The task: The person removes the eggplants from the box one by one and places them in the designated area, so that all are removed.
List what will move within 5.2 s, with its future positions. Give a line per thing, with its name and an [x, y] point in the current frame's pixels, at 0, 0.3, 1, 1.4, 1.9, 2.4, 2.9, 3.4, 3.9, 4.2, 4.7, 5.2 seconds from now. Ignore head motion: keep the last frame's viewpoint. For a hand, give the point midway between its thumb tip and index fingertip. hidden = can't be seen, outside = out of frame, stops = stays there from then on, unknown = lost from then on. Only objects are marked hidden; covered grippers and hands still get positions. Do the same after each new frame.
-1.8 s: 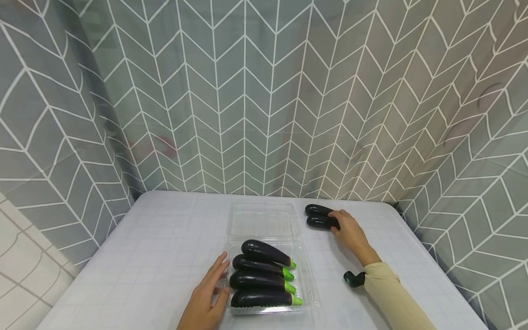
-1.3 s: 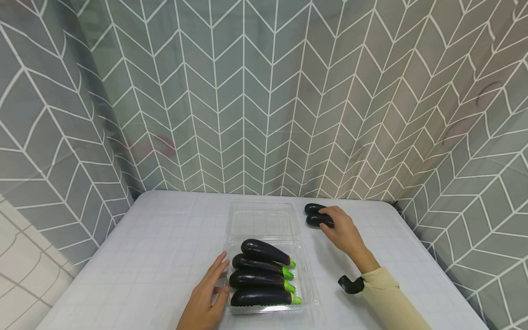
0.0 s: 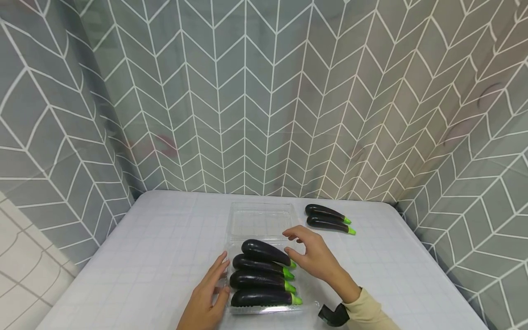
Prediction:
dark purple eggplant with green stem: [266, 252] [266, 252] [266, 251] [267, 252] [267, 252] [267, 250] [267, 248] [270, 246] [279, 238] [284, 233] [297, 226] [311, 219]
right hand: [283, 244] [278, 250] [273, 258] [272, 258] [273, 259] [272, 256] [273, 254] [276, 250] [285, 243] [291, 238] [304, 230] [319, 223]

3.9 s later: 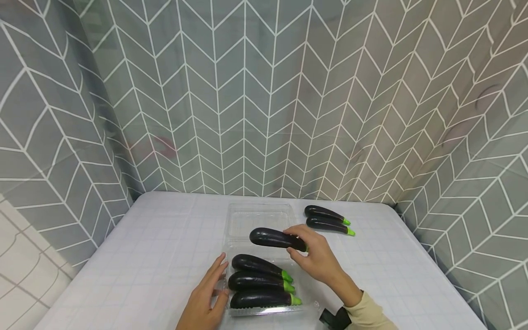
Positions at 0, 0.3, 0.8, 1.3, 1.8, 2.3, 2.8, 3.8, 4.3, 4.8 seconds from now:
dark purple eggplant with green stem: [278, 239] [283, 234] [297, 227] [311, 220] [319, 220] [324, 223] [327, 226] [331, 233] stops
right hand: [285, 244] [290, 239] [303, 231] [318, 224] [326, 224] [332, 225] [336, 228] [338, 234] stops

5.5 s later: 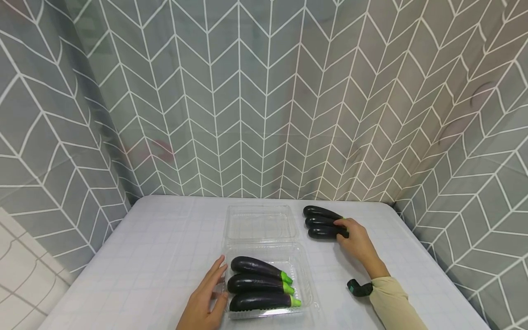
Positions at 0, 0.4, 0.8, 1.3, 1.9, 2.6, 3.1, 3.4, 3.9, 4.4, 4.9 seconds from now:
right hand: [338, 231] [333, 228] [326, 223] [317, 223] [299, 235] [280, 253] [271, 262] [268, 267] [267, 272] [267, 271] [264, 269]

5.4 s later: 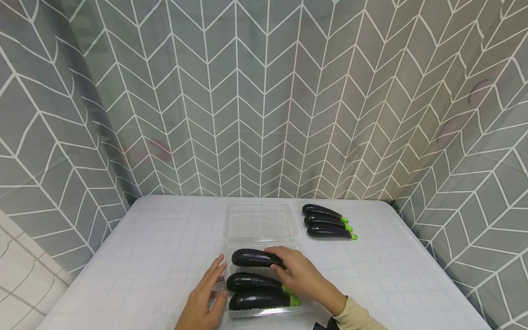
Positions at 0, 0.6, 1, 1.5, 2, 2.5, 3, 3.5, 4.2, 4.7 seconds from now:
dark purple eggplant with green stem: [261, 258] [268, 247] [276, 238] [284, 234] [293, 232] [304, 229] [315, 228] [322, 230] [330, 234] [332, 238]
right hand: [266, 261] [276, 250] [284, 242] [293, 237] [302, 236] [313, 233] [323, 232] [331, 233] [339, 236] [342, 240]

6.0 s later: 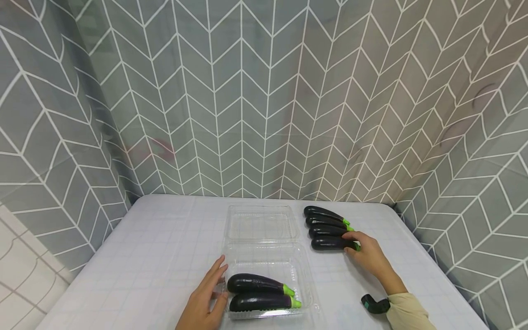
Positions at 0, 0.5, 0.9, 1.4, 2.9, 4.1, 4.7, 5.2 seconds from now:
right hand: [346, 245] [345, 242] [340, 235] [313, 238] [269, 269] [261, 285] [261, 283] [261, 279]

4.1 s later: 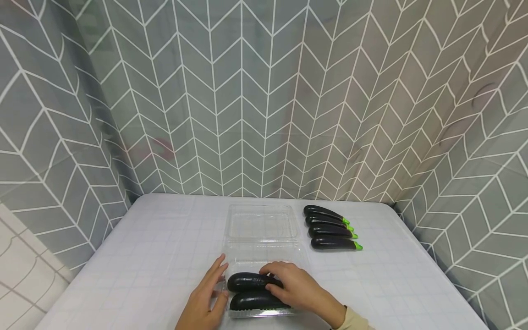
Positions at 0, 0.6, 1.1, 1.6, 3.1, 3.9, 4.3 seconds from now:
dark purple eggplant with green stem: [257, 282] [258, 281] [259, 277] [259, 274] [273, 256] [288, 250] [296, 249]
right hand: [261, 284] [261, 282] [261, 277] [262, 275] [277, 257] [293, 251] [301, 250]

